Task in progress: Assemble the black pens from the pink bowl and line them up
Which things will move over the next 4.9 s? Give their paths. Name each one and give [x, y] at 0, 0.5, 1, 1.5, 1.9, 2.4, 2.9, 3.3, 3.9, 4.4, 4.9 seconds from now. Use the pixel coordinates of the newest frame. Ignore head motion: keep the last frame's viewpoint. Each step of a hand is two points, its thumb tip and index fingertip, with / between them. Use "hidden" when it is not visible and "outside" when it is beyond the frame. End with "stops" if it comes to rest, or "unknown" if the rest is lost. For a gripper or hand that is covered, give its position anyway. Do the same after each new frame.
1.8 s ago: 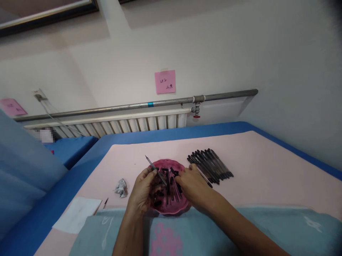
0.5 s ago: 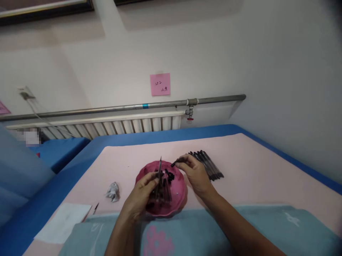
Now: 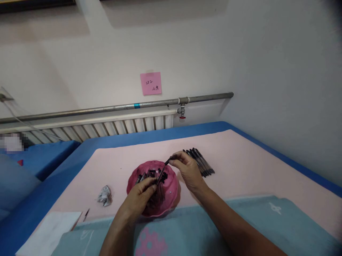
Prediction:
black pen with clear barrel: [161, 175] [161, 176] [160, 177] [157, 179] [155, 178] [146, 174] [146, 173] [144, 173] [139, 173] stops
black rubber pen grip: [168, 161] [169, 161] [165, 168] [159, 171] [157, 168] [147, 163] [147, 163] [144, 162] [127, 170] stops
left hand: [157, 184]/[160, 178] [157, 186]/[162, 179] [158, 186]/[162, 180] [158, 185]/[161, 179] [155, 181]/[158, 178] [148, 178]/[150, 176] [148, 178]/[150, 177] [147, 177]/[148, 175] [144, 174]/[142, 171] [146, 174]/[143, 171] [148, 174]/[145, 171]
right hand: [171, 161]/[172, 159] [172, 160]/[173, 159] [167, 167]/[165, 164] [162, 174]/[160, 165] [165, 166]/[164, 161] [166, 174]/[164, 175] [164, 174]/[164, 176] [160, 186]/[159, 189] [159, 175]/[159, 173] [158, 178]/[157, 176] [158, 180]/[155, 173]

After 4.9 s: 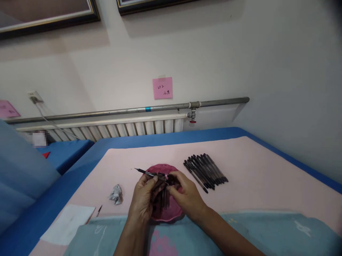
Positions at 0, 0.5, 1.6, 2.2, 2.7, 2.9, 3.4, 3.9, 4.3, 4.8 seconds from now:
black pen with clear barrel: [153, 176] [154, 176] [180, 171] [185, 166] [185, 167] [184, 166] [184, 168] [182, 169] stops
black rubber pen grip: [141, 171] [142, 171] [176, 158] [183, 154] [183, 156] [182, 155] [182, 157] [179, 158] stops
left hand: [160, 176]/[157, 173] [160, 177]/[158, 175] [145, 175]/[144, 173] [151, 181]/[154, 182] [156, 174]/[157, 174] [156, 174]/[157, 175] [155, 175]/[156, 174] [158, 175]/[158, 175] [159, 175]/[158, 174] [160, 176]/[161, 173]
right hand: [169, 184]/[166, 176] [171, 184]/[167, 176] [183, 180]/[180, 178] [189, 175]/[188, 175] [187, 175]/[185, 175] [187, 176]/[184, 175] [187, 177]/[184, 176] [184, 178]/[182, 177] stops

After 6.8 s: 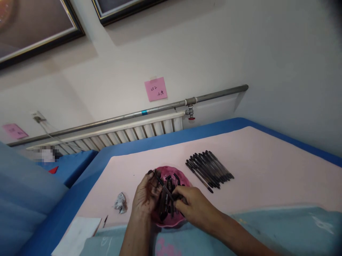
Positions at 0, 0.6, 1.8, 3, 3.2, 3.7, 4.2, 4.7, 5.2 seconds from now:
black pen with clear barrel: [167, 190] [167, 192] [168, 193] [167, 193] [168, 192] [168, 195] [171, 191] [175, 183] [174, 176]
left hand: [153, 173]/[152, 171] [156, 174]/[153, 171] [159, 173]/[157, 176] [157, 172]/[159, 174] [158, 174]/[160, 174] [157, 176]/[159, 174] [149, 173]/[155, 170] [157, 190]/[161, 190] [155, 179]/[158, 174]
right hand: [180, 202]/[174, 203] [176, 202]/[172, 204] [176, 203]/[172, 205] [177, 201]/[172, 203] [177, 201]/[172, 202] [175, 203]/[173, 202] [178, 198]/[173, 195] [180, 191]/[177, 187] [182, 184]/[176, 182]

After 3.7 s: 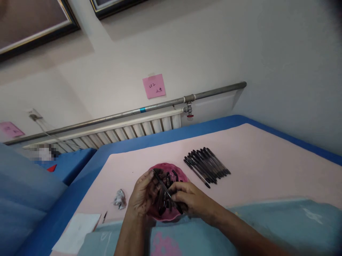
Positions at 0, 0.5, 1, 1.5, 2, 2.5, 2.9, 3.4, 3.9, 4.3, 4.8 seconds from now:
black pen with clear barrel: [166, 191] [169, 186] [173, 179] [173, 172] [170, 176] [169, 181] [171, 184] [197, 159] [200, 166] hidden hidden
black pen cap: hidden hidden hidden [151, 172] [150, 174] [153, 179] [161, 182] [188, 151] hidden hidden hidden
left hand: [156, 172]/[158, 170] [148, 169]/[153, 166] [156, 186]/[160, 186] [154, 175]/[156, 171] [150, 177]/[155, 172] [153, 182]/[159, 179] [159, 185]/[166, 182] [155, 178]/[155, 169] [156, 183]/[157, 184] [162, 190]/[161, 187] [157, 184]/[156, 186]
right hand: [173, 198]/[171, 197] [176, 193]/[172, 190] [178, 187]/[175, 183] [180, 180]/[174, 178] [182, 178]/[179, 179] [182, 183]/[182, 184] [181, 187]/[179, 188] [204, 164]/[202, 168] [207, 163]/[207, 167] [194, 171]/[193, 176] [190, 173]/[190, 179]

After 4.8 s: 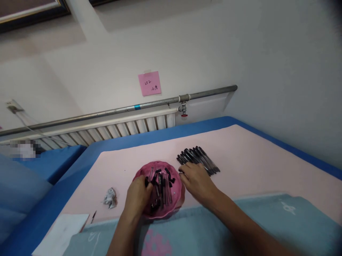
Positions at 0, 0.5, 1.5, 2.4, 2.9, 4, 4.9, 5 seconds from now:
clear pen barrel: hidden hidden [161, 173] [159, 179] [149, 171] [156, 171] [166, 172] [167, 173]
thin black ink refill: hidden hidden [166, 169] [179, 165] [183, 164] [190, 168] [186, 164] [188, 163]
left hand: [149, 182]/[148, 183] [150, 181]/[150, 182] [165, 176]/[166, 177] [162, 174]/[167, 176] [153, 170]/[151, 169] [153, 171]/[153, 170] [160, 174]/[163, 173] [162, 179]/[164, 174]
right hand: [182, 171]/[182, 176] [182, 172]/[181, 177] [166, 184]/[167, 180] [178, 167]/[180, 167] [177, 167]/[178, 167] [180, 170]/[177, 166] [181, 165]/[183, 164] [181, 166]/[184, 165]

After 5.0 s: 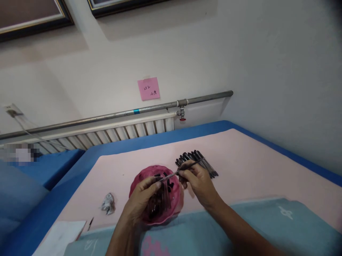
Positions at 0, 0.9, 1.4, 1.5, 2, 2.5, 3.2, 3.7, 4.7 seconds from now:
clear pen barrel: [166, 178] [152, 173] stops
left hand: [161, 183]/[162, 179] [154, 177]/[153, 174] [152, 176]/[152, 174] [156, 177]/[156, 175] [154, 175]/[152, 171] [158, 176]/[157, 172] stops
right hand: [179, 170]/[182, 169] [175, 185]/[171, 181] [171, 186]/[166, 186] [170, 186]/[164, 185] [170, 194]/[163, 185] [171, 193]/[164, 185] [170, 190]/[166, 186] [166, 190]/[163, 183] [167, 189]/[160, 180]

